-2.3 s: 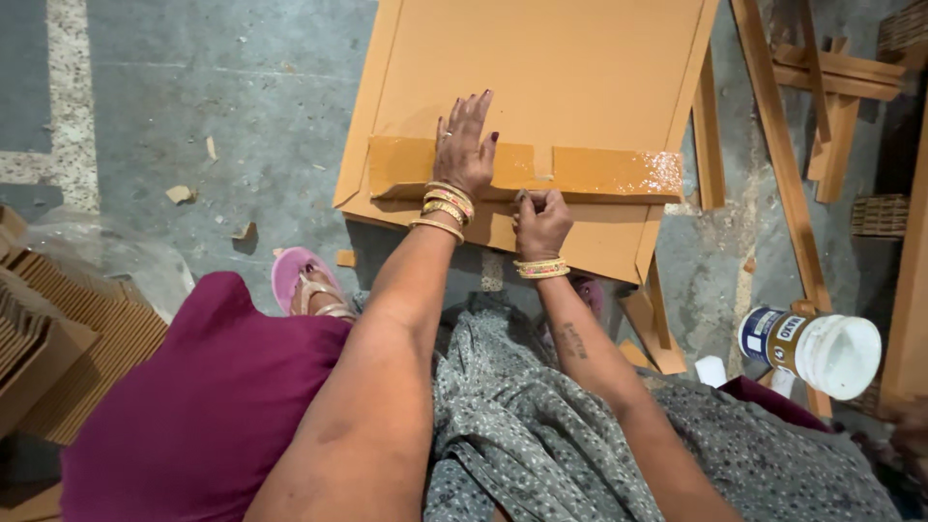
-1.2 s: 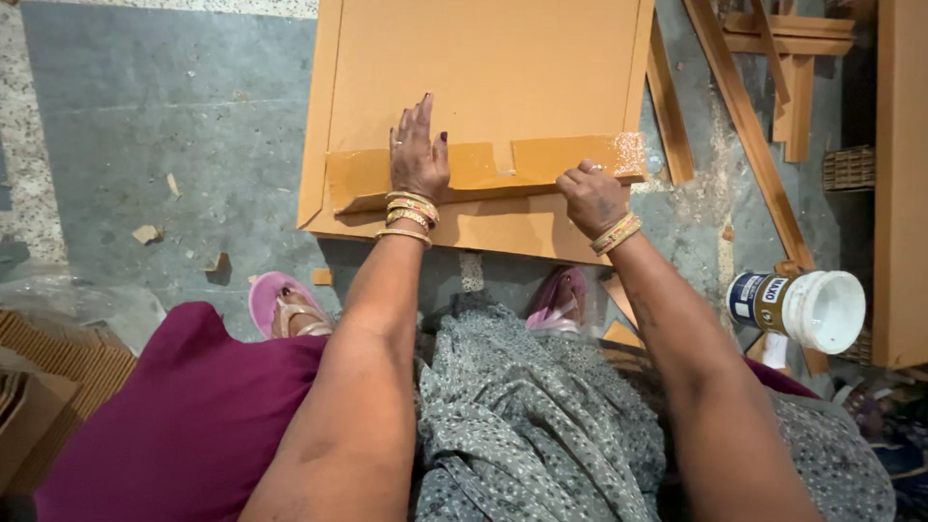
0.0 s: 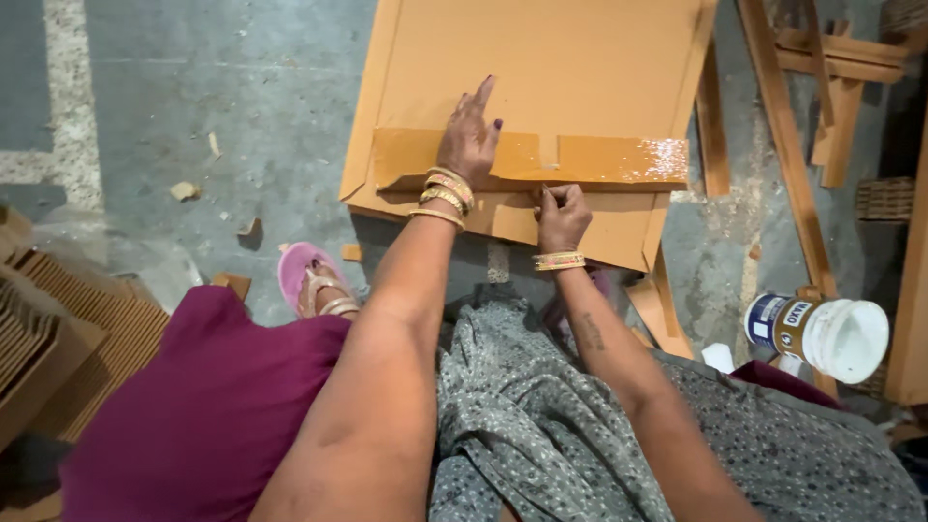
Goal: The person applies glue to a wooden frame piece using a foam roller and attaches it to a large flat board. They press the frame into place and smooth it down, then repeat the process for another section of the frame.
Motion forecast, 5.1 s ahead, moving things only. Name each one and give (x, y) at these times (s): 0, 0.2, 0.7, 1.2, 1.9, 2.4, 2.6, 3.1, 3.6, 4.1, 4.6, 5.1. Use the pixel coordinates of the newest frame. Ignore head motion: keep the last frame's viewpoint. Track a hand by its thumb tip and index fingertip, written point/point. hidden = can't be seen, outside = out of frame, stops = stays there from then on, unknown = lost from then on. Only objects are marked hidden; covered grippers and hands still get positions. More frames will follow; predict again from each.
brown folded cardboard edge strip: (531, 162) (529, 163) (533, 162) (536, 158) (523, 160) (522, 150) (526, 153) (522, 148) (500, 199) (492, 165) (527, 167) (535, 155)
left hand: (497, 124)/(489, 77) (497, 123)/(489, 77) (492, 117)/(480, 74) (493, 119)/(485, 77) (491, 127)/(484, 88) (492, 123)/(484, 97) (492, 129)/(484, 103) (575, 153)/(576, 116) (590, 188)/(596, 151) (597, 146)/(600, 102) (574, 150)/(577, 113) (580, 134)/(582, 92)
right hand: (545, 186)/(550, 197) (526, 182)/(531, 194) (554, 143)/(556, 151) (577, 194)/(570, 186) (709, 201)/(718, 191) (636, 121)/(660, 93) (634, 128)/(664, 96) (630, 115)/(654, 90) (589, 163)/(603, 128) (568, 137)/(583, 102) (597, 143)/(618, 107) (591, 131)/(616, 101)

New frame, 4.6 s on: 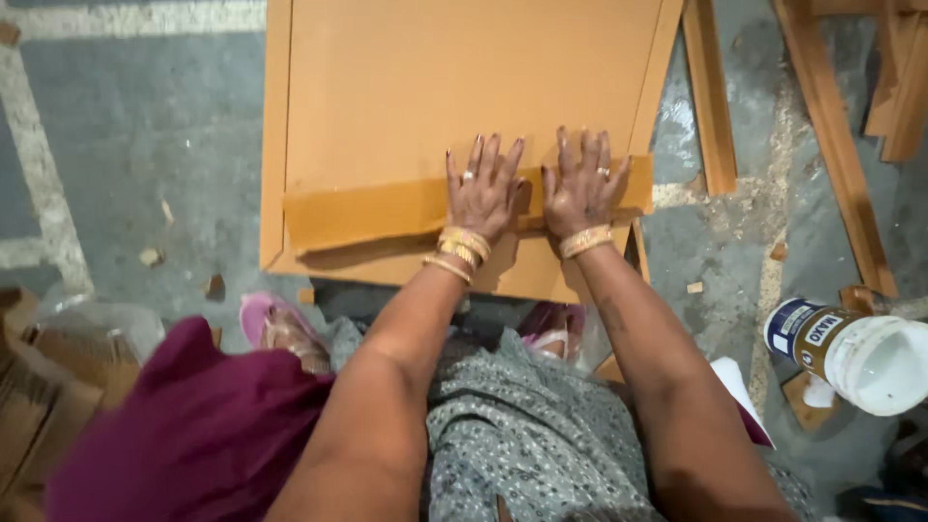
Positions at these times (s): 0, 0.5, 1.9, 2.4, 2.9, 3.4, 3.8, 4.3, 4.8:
brown folded cardboard edge strip: (471, 206) (484, 190) (481, 190) (488, 192) (488, 193) (467, 203) (467, 194) stops
left hand: (519, 183)/(516, 144) (523, 165)/(517, 121) (427, 197)/(413, 168) (434, 204)/(415, 168) (458, 186)/(442, 144) (418, 197)/(401, 177) (421, 191)/(407, 167) (415, 187)/(403, 168) (456, 169)/(416, 122)
right hand: (546, 170)/(563, 130) (541, 156)/(563, 121) (341, 188)/(337, 167) (339, 191)/(326, 166) (333, 200)/(327, 192) (456, 119)/(463, 129) (606, 178)/(615, 161) (614, 189)/(627, 169) (609, 185)/(620, 166)

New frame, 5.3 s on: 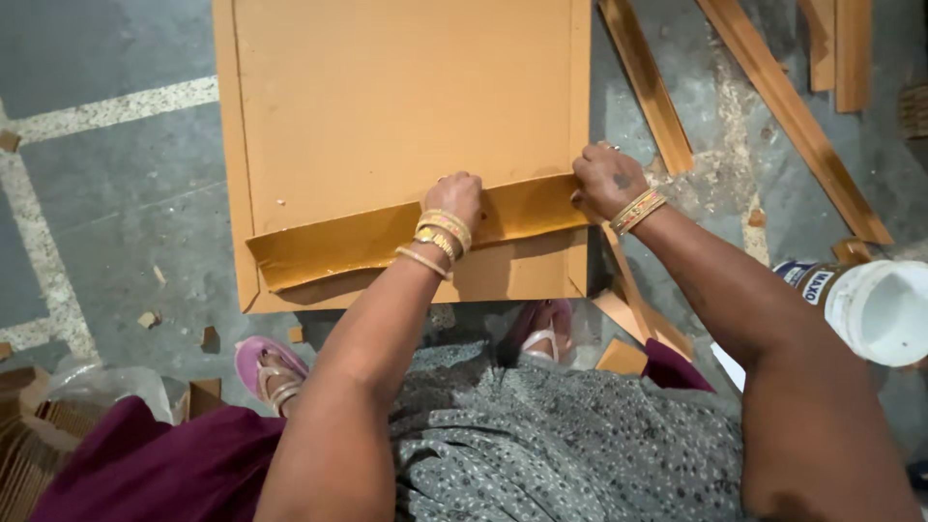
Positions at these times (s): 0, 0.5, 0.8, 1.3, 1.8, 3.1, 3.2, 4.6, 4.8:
brown folded cardboard edge strip: (432, 232) (432, 226) (436, 218) (437, 213) (428, 213) (430, 205) (437, 201) (410, 248) (416, 278)
left hand: (469, 195)/(472, 195) (476, 200)/(473, 190) (473, 184)/(475, 185) (480, 179)/(481, 181) (339, 222)/(337, 202) (342, 194)/(321, 158) (297, 200)/(262, 170) (218, 267)/(233, 285) (204, 275)/(226, 298)
right hand: (577, 197)/(587, 181) (569, 197)/(575, 183) (530, 179)/(530, 176) (522, 194)/(526, 184) (524, 180)/(527, 175) (427, 176)/(423, 162) (469, 153)/(469, 113) (598, 241)/(608, 223) (603, 277)/(615, 262)

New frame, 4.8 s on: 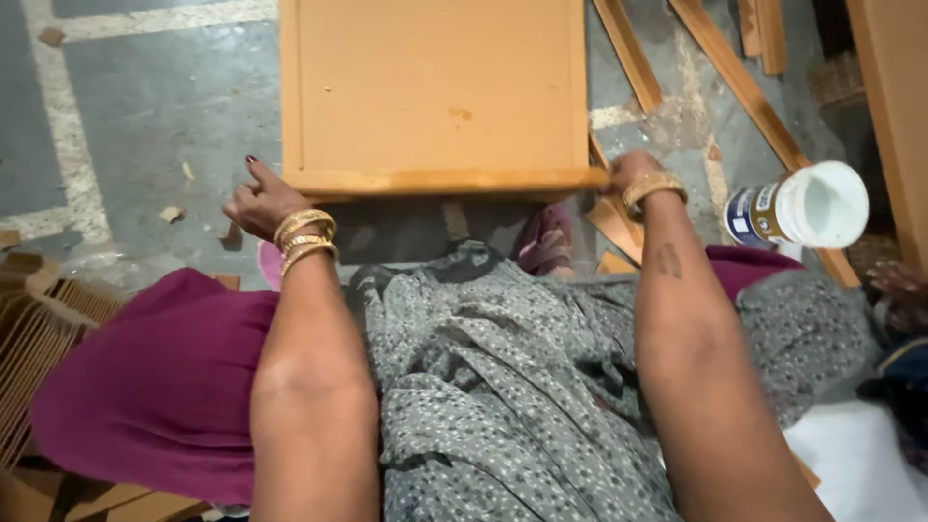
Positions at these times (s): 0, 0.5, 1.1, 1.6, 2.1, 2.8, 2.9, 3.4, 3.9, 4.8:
brown folded cardboard edge strip: (450, 181) (442, 182) (437, 173) (435, 176) (432, 189) (430, 195) (428, 189) (428, 192) (435, 176) (435, 184)
left hand: (250, 157)/(266, 189) (258, 188)/(260, 196) (279, 171)/(259, 174) (270, 179)/(256, 170) (276, 198)/(268, 189) (276, 198)/(260, 192) (274, 200)/(260, 193) (275, 196)/(268, 191) (277, 179)/(271, 174) (393, 169)/(371, 120)
right hand: (603, 192)/(611, 181) (566, 188)/(585, 182) (569, 173)/(588, 156) (565, 180)/(575, 166) (566, 192)/(585, 173) (562, 200)/(584, 189) (559, 198)/(576, 183) (558, 198)/(580, 171) (561, 187)/(576, 169) (516, 169)/(532, 135)

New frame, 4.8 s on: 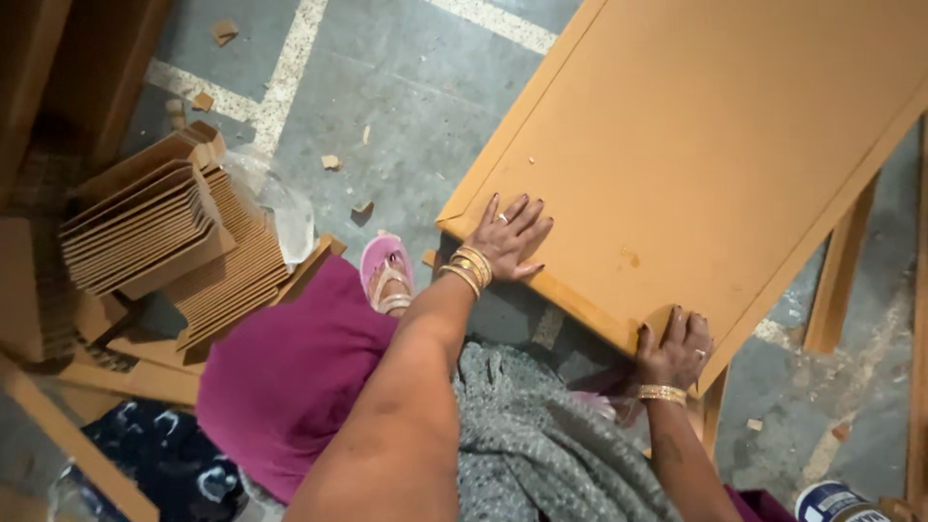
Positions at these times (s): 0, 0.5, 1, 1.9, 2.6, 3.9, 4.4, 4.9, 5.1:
brown folded cardboard edge strip: (563, 296) (574, 293) (559, 304) (557, 291) (585, 300) (582, 295) (588, 291) stops
large flat brown board: (689, 152) (689, 152) (689, 152) (689, 152) (689, 152) (689, 152) (706, 199) stops
left hand: (536, 265)/(545, 216) (538, 257)/(540, 213) (524, 265)/(528, 224) (564, 267)/(562, 234) (596, 276)/(596, 241) (588, 276)/(599, 234) (495, 241)/(478, 162) (488, 230)/(479, 176) (494, 232)/(474, 167)
right hand: (643, 325)/(677, 307) (650, 312)/(681, 292) (601, 295)/(632, 274) (721, 326)/(740, 325) (737, 334)/(749, 347) (732, 333)/(754, 345) (755, 329)/(739, 316) (716, 314)/(756, 325) (709, 317)/(755, 334)

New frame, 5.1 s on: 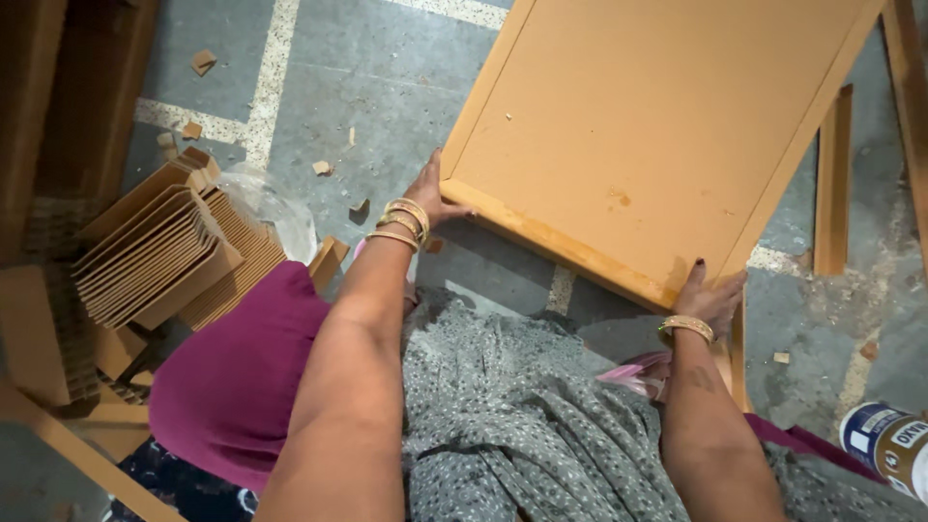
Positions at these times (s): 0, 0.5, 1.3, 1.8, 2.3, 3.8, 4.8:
brown folded cardboard edge strip: (568, 249) (563, 251) (547, 279) (549, 270) (555, 276) (559, 258) (560, 245)
large flat brown board: (652, 133) (649, 143) (627, 165) (610, 174) stops
left hand: (469, 206)/(439, 145) (466, 189)/(433, 147) (441, 175)/(411, 161) (503, 218)/(492, 176) (502, 222)/(492, 182) (517, 245)/(560, 208) (486, 214)/(432, 163)
right hand: (698, 263)/(748, 275) (695, 268)/(745, 277) (677, 294)/(728, 302) (679, 277)/(718, 273) (621, 273)/(666, 254) (607, 304)/(633, 243) (649, 306)/(706, 264)

